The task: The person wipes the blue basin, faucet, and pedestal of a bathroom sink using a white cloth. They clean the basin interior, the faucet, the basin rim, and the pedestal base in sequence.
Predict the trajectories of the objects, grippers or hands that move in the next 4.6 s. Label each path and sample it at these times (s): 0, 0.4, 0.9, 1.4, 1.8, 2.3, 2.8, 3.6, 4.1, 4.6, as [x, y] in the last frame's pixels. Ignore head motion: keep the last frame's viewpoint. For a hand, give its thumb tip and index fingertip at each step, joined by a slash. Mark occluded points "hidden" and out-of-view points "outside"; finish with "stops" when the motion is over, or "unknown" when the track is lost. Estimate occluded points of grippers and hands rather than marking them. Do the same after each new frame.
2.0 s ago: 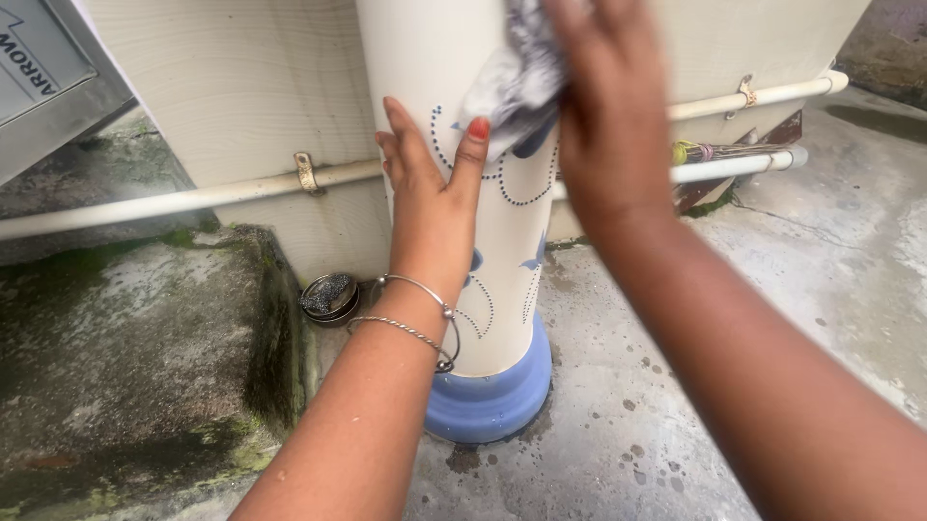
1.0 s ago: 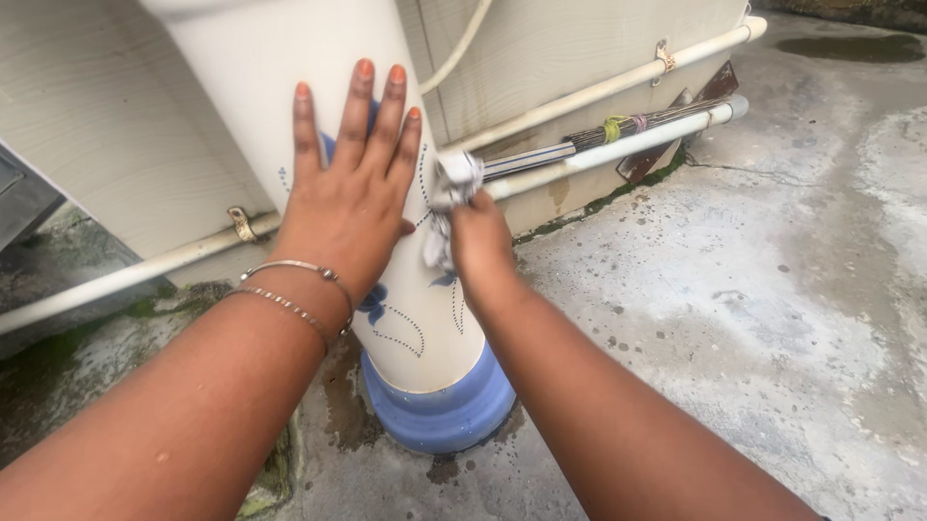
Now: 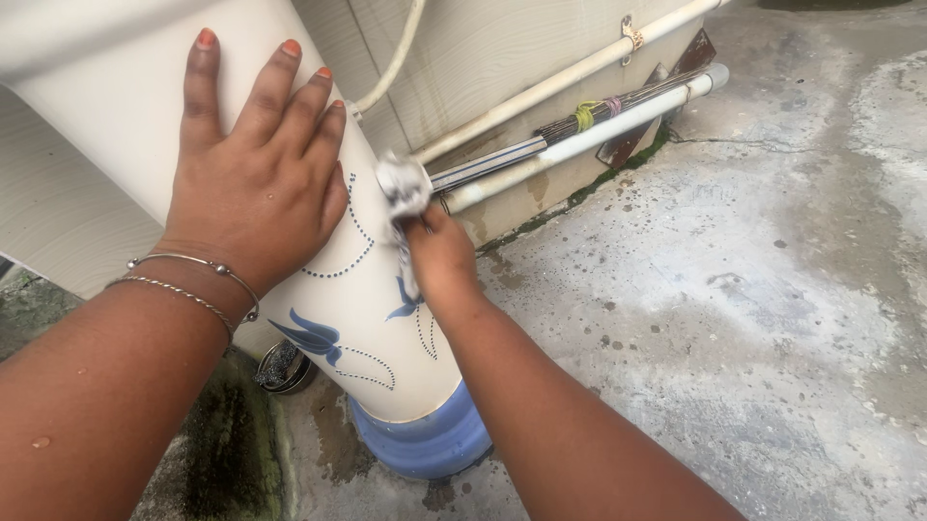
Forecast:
white patterned cloth: [404, 195] [354, 156] [390, 202] [387, 215] [394, 278] [333, 341] [245, 275] [359, 325] [270, 303] [278, 324]
left hand: [337, 158]/[326, 98] [336, 163]/[322, 97] [360, 314]/[363, 220] [339, 313]/[348, 225] [309, 304]/[194, 229] [267, 293]/[216, 250] [184, 282]/[249, 260] [240, 292]/[303, 297] [279, 330]/[332, 343] [292, 339]/[347, 352]
right hand: [401, 210]/[402, 204] [371, 190]/[377, 161] [396, 248]/[404, 221] [383, 243]/[385, 220] [394, 294]/[410, 260] [369, 364]/[331, 333] [274, 323]/[225, 292] [330, 363]/[311, 340] [282, 308]/[286, 285] [299, 323]/[295, 312]

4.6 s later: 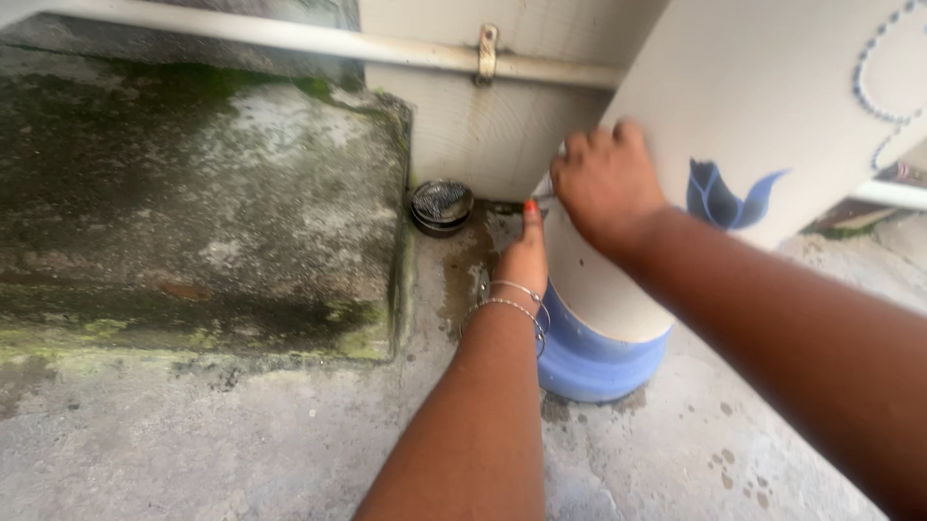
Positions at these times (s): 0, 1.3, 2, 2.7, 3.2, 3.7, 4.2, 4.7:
white patterned cloth: [552, 179] [672, 320] [714, 266] [665, 315] [665, 326] [660, 345] [619, 412] [581, 377]
left hand: [528, 202]/[533, 246] [693, 286]/[571, 217] [672, 314]/[573, 234] [665, 325]/[580, 255] [668, 330]/[576, 261] [662, 335]/[569, 267] [567, 308]/[542, 283] [573, 352]/[557, 336]
right hand: [578, 191]/[575, 178] [689, 319]/[710, 288] [720, 291]/[739, 255] [677, 342]/[681, 301] [679, 339]/[678, 303] [678, 363]/[679, 327] [642, 418]/[613, 397] [615, 384]/[602, 379]

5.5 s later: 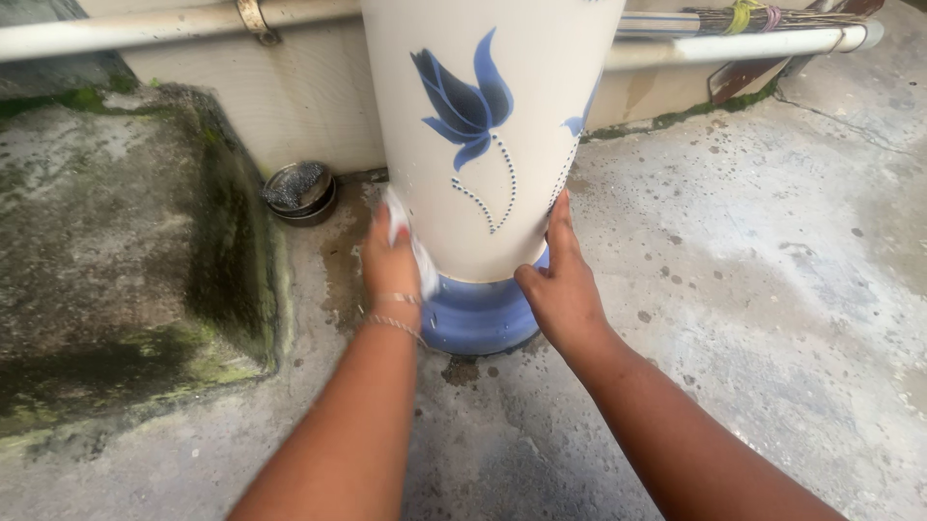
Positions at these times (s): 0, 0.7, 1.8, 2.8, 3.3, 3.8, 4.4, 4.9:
white patterned cloth: [408, 243] [461, 268] [545, 186] outside [573, 69] [560, 138] [541, 173] [529, 181]
left hand: [404, 228]/[383, 203] [443, 248]/[409, 251] [516, 65]/outside [509, 82]/[349, 64] [509, 128]/[344, 129] [499, 139]/[346, 148] [502, 142]/[348, 141] [502, 147]/[349, 143]
right hand: [526, 269]/[569, 185] [514, 260]/[551, 214] [550, 146]/[557, 137] outside [584, 47]/[599, 44] [579, 138]/[583, 130] [566, 130]/[548, 125] [553, 159]/[567, 154]

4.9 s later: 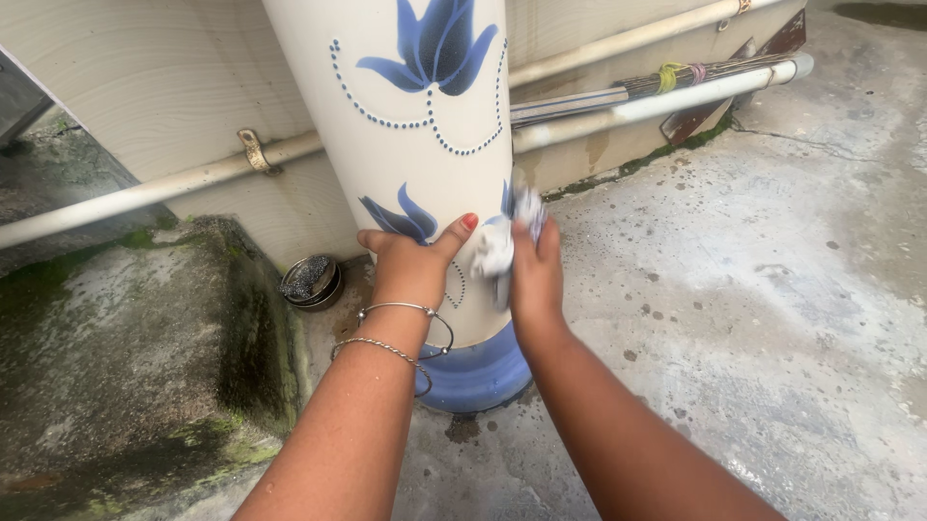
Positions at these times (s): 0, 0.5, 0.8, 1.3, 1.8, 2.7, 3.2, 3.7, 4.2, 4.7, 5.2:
white patterned cloth: [505, 239] [510, 193] [509, 288] [509, 289] [508, 196] [505, 273] [466, 125] [375, 208] [407, 256] [340, 216] [330, 205]
left hand: [472, 219]/[353, 236] [474, 220]/[352, 237] [469, 220]/[352, 238] [464, 221]/[352, 236] [466, 224]/[352, 235] [458, 225]/[345, 237] [368, 212]/[382, 242] [296, 207]/[363, 229] [312, 229]/[379, 255] [334, 217]/[328, 202] [327, 181]/[329, 167]
right hand: [519, 220]/[536, 209] [522, 174]/[522, 163] [529, 246]/[522, 248] [525, 243]/[506, 249] [520, 164]/[509, 156] [520, 230]/[508, 239] [435, 201]/[460, 119] [428, 240]/[361, 222] [402, 315]/[363, 284] [372, 264]/[343, 223] [343, 204]/[287, 137]

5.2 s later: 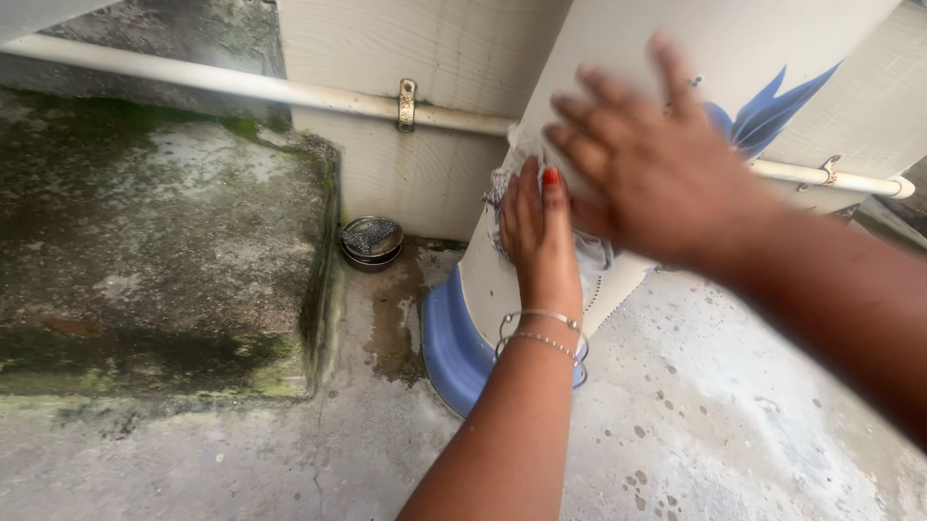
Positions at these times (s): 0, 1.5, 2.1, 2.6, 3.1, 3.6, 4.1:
white patterned cloth: [527, 195] [541, 126] [601, 63] [573, 119] [599, 203] [705, 138] [749, 157]
left hand: [559, 179]/[533, 158] [552, 140]/[543, 126] [579, 167]/[533, 115] [540, 127]/[554, 141] [564, 122]/[557, 131] [610, 192]/[528, 149] [603, 249]/[501, 223]
right hand: [561, 208]/[547, 121] [609, 110]/[615, 59] [601, 178]/[584, 109] [648, 206]/[597, 176] [635, 274]/[590, 247] [670, 237]/[689, 158] [687, 211]/[817, 142]

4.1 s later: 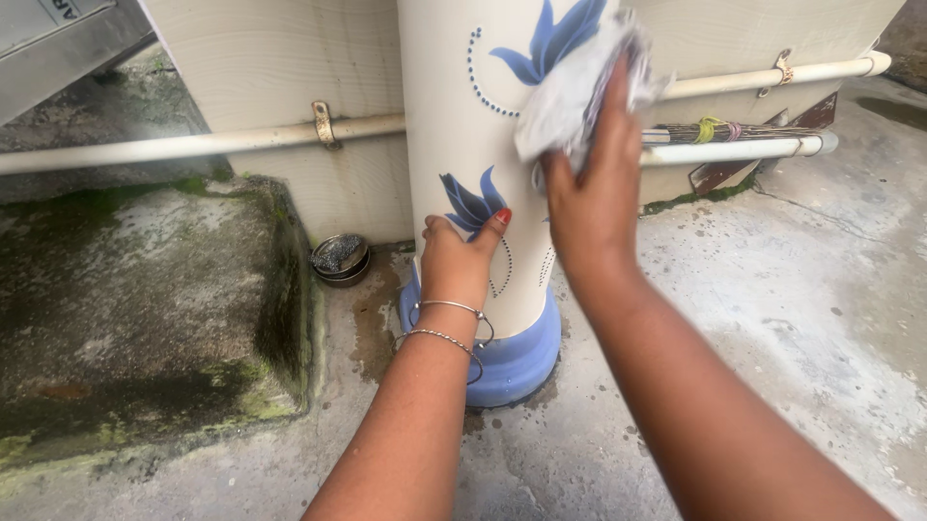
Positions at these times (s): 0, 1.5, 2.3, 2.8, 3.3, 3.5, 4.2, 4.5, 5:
white patterned cloth: [582, 98] [565, 258] [587, 179] [578, 141] [581, 137] outside [419, 39] outside outside
left hand: [510, 213]/[427, 217] [508, 260]/[421, 216] [512, 213]/[441, 215] [517, 179]/[433, 149] [506, 157]/[413, 51] [489, 160]/[420, 83] [375, 96]/[411, 107] [342, 78]/[373, 107] [240, 32]/[312, 71]
right hand: [556, 158]/[625, 70] [557, 263]/[560, 242] [576, 189]/[581, 164] [573, 154]/[590, 112] [585, 141]/[581, 100] [545, 63]/outside [464, 116]/[422, 59] outside outside

